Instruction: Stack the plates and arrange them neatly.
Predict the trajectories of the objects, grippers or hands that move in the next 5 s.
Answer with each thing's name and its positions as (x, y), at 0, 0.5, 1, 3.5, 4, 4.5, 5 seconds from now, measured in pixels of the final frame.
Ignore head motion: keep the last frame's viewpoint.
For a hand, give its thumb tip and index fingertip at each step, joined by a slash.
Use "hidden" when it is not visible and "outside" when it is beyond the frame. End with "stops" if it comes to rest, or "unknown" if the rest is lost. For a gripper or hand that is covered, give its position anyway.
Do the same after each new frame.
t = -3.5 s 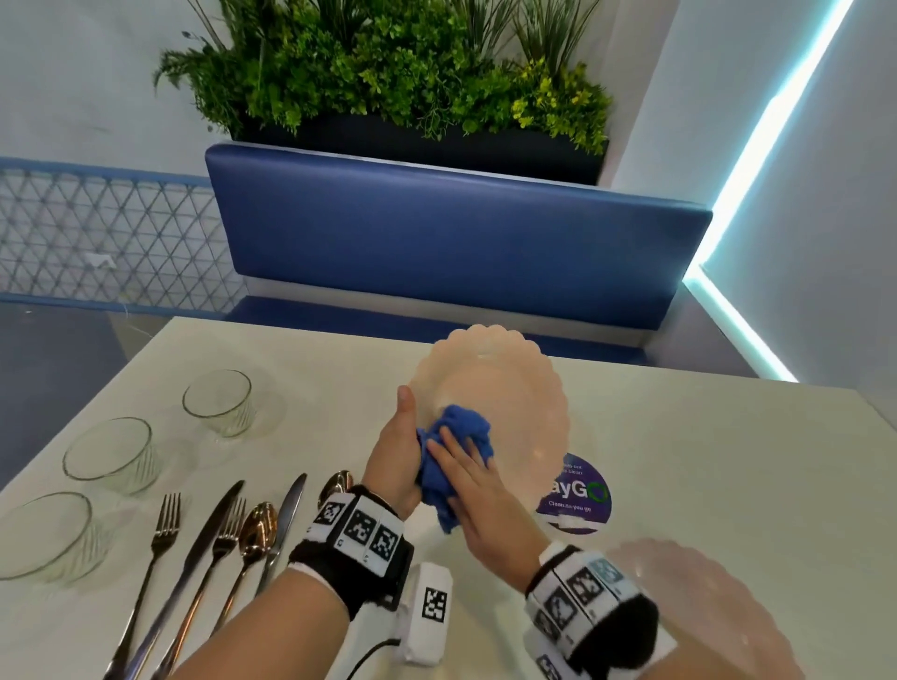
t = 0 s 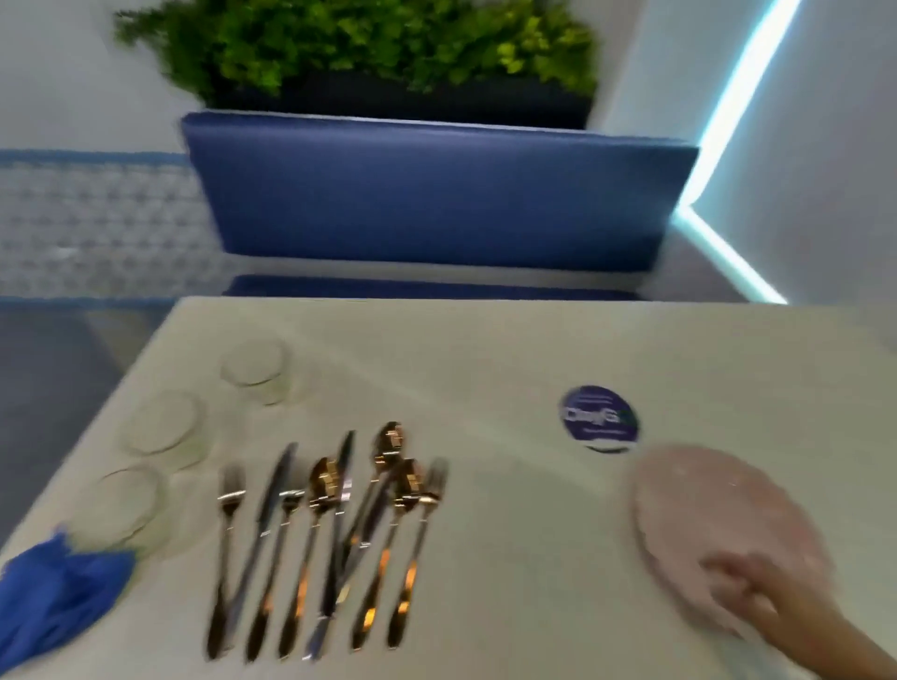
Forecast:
pink scalloped plate: (726, 530) (719, 537) (607, 463) (431, 338) stops
pink scalloped plate: hidden hidden hidden (529, 346) (581, 373) hidden hidden

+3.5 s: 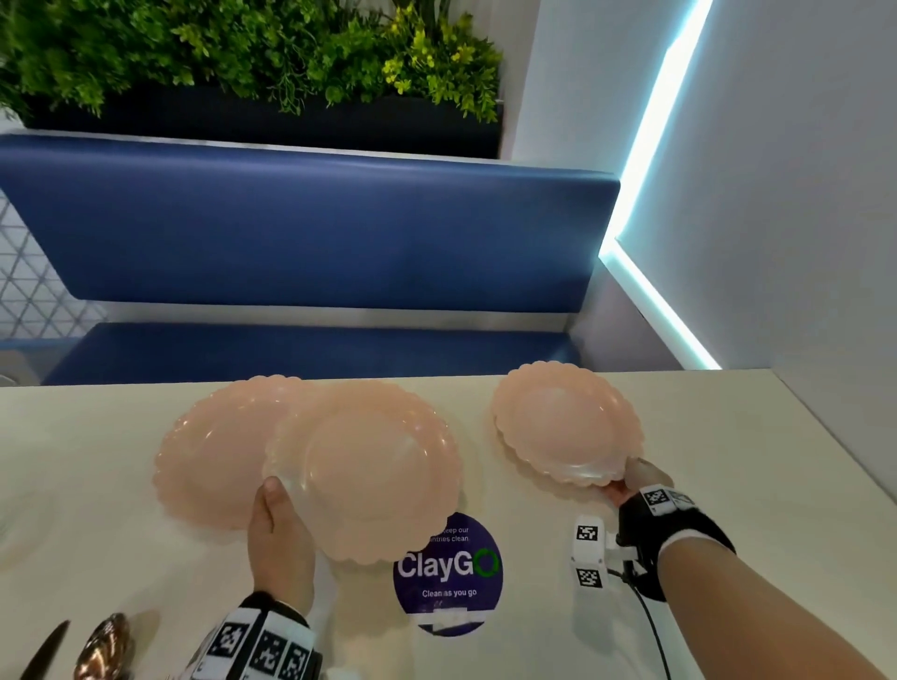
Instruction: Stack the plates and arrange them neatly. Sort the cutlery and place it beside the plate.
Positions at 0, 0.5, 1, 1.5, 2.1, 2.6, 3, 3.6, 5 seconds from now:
pink scalloped plate: (363, 470) (425, 524) hidden hidden outside stops
bunch of cutlery: (91, 649) (91, 649) (91, 649) (91, 649) (91, 649) outside outside (114, 678) (239, 577)
left hand: (262, 477)/(287, 465) (299, 504)/(335, 490) unknown
right hand: (607, 465)/(603, 465) (543, 468)/(519, 471) unknown

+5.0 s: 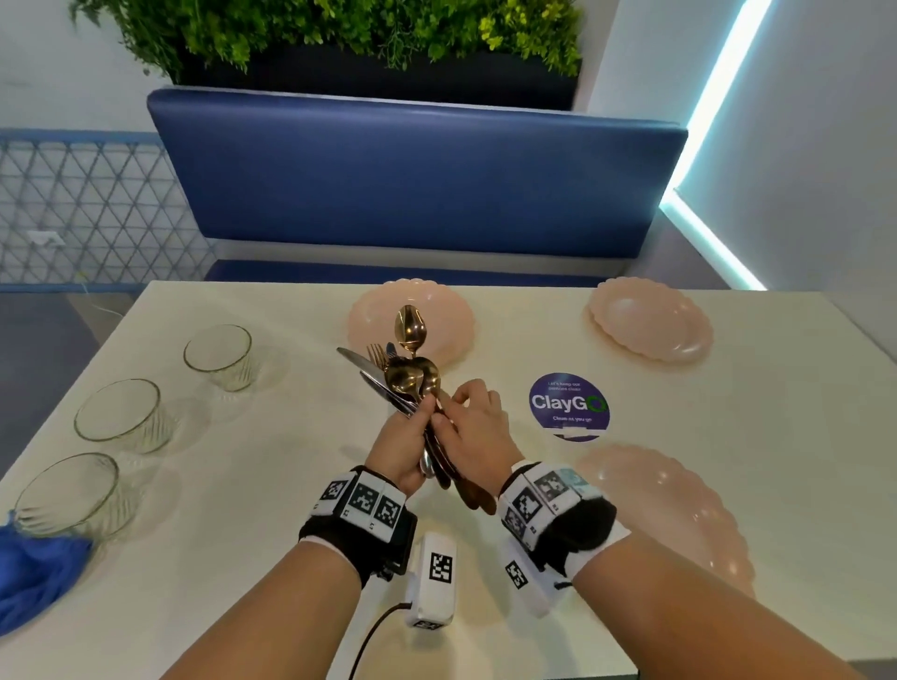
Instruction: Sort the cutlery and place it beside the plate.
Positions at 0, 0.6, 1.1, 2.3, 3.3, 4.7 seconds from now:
bunch of cutlery: (418, 407) (441, 399) (480, 418) (598, 432) (622, 445) (607, 452)
table knife: hidden (417, 383) (489, 387) (752, 508) (733, 510) (733, 510)
left hand: (429, 395)/(451, 406) (455, 385)/(465, 392) (496, 401)/(501, 420) (618, 427)/(623, 440) (641, 441)/(651, 459) (629, 442)/(639, 451)
right hand: (437, 406)/(432, 385) (483, 427)/(488, 422) (578, 399)/(554, 391) (826, 594)/(814, 567) (785, 550)/(790, 527) (762, 507)/(759, 508)

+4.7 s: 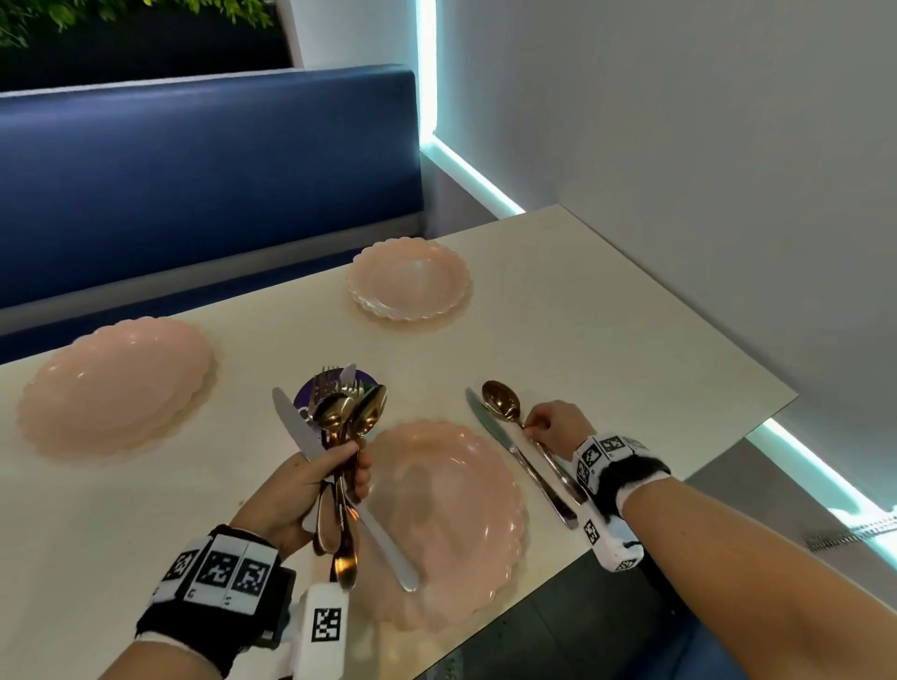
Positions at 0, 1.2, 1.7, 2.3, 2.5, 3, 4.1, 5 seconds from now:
bunch of cutlery: (339, 463) (164, 524) (44, 572) (40, 584) (32, 593) (35, 586) (0, 622) outside
copper fork: hidden hidden hidden hidden hidden outside (261, 599) (116, 619)
left hand: (358, 442)/(370, 447) (193, 498)/(204, 497) (60, 532)/(93, 502) (60, 564)/(109, 541) (63, 572)/(90, 560) (60, 573)/(85, 560) (38, 577)/(51, 591) (19, 502)/(9, 522)
right hand: (527, 432)/(527, 431) (196, 495)/(195, 507) (108, 519)/(121, 525) (56, 521)/(46, 547) (72, 535)/(68, 550) (89, 536)/(63, 557) (299, 550)/(305, 541) (59, 611)/(60, 588)

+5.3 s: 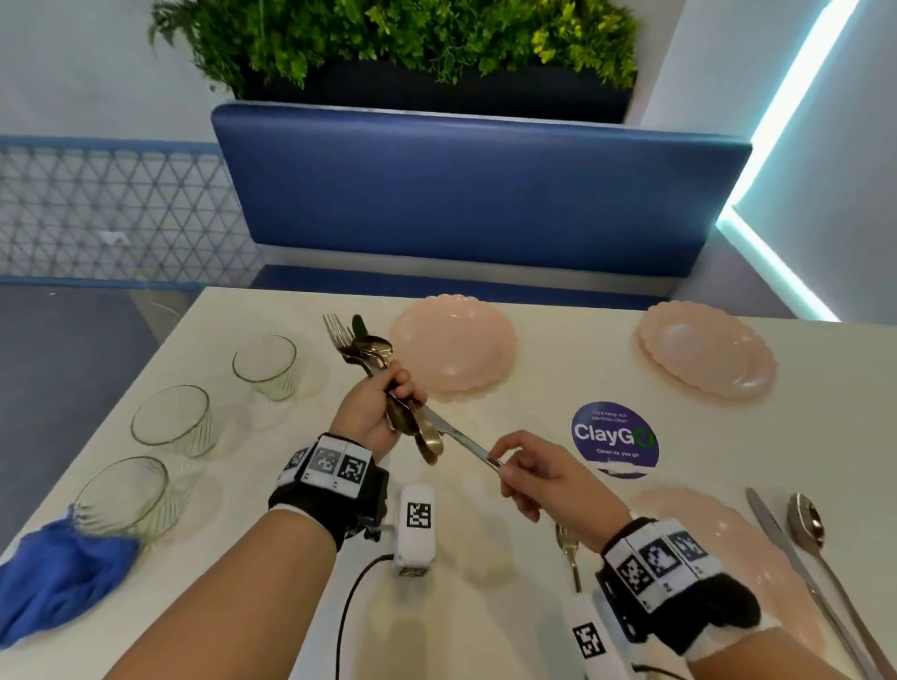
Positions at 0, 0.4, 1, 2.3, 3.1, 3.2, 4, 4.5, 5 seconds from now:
bunch of cutlery: (385, 386) (379, 363) (264, 273) (270, 275) (289, 284) (265, 276) (258, 276) (341, 305) (460, 364)
table knife: (455, 435) (490, 386) (379, 319) (375, 337) stops
copper spoon: hidden hidden hidden hidden (350, 283) (357, 265) (353, 342) stops
left hand: (397, 363)/(397, 372) (389, 340)/(384, 341) (282, 258)/(274, 261) (292, 260)/(301, 260) (310, 273)/(322, 274) (285, 262)/(295, 265) (274, 268)/(287, 268) (356, 299)/(370, 302) (478, 368)/(490, 375)
right hand: (500, 467)/(488, 461) (506, 397)/(489, 377) (373, 286)/(377, 290) (330, 248)/(329, 249) (372, 288)/(363, 286) (374, 276)/(373, 280) (354, 340)/(363, 339) (362, 271)/(356, 271) (490, 359)/(485, 358)

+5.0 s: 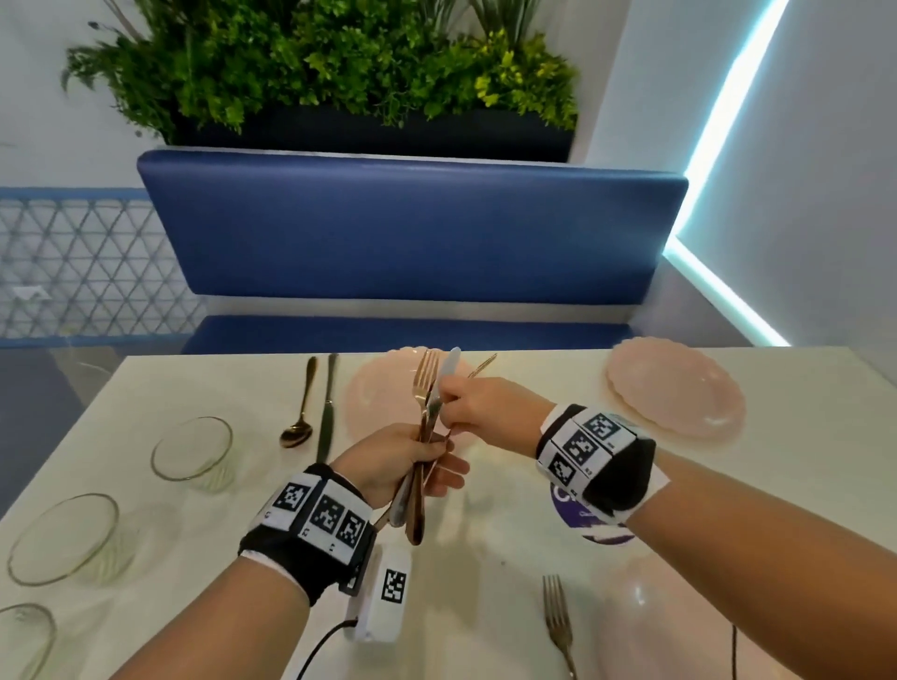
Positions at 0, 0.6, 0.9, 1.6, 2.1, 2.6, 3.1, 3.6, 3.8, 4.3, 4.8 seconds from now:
bunch of cutlery: (422, 442) (394, 412) (394, 399) (447, 397) (514, 412) (548, 415) (486, 409) (475, 407) (484, 405) (500, 397) hidden
copper fork: (460, 386) (514, 406) (499, 404) (510, 385) stops
table knife: hidden hidden hidden hidden (543, 385) (628, 400) (611, 384) (587, 372) (586, 368) (608, 346) (608, 346)
copper spoon: hidden hidden hidden hidden hidden hidden hidden hidden hidden (510, 412) (544, 400)
left hand: (442, 445)/(457, 451) (414, 412)/(416, 417) (406, 394)/(424, 399) (458, 398)/(476, 393) (518, 402)/(541, 410) (570, 410)/(584, 412) (494, 401)/(510, 405) (482, 404)/(502, 399) (491, 403)/(513, 400) (513, 391)/(533, 389) (511, 378)/(529, 381)
right hand: (455, 431)/(450, 430) (513, 405)/(515, 412) (495, 402)/(499, 407) (454, 383)/(443, 381) (531, 420)/(521, 409) (594, 423)/(593, 420) (593, 400)/(604, 398) (586, 380)/(589, 378) (590, 378)/(589, 377) (530, 406)/(520, 398) (571, 408)/(556, 401)

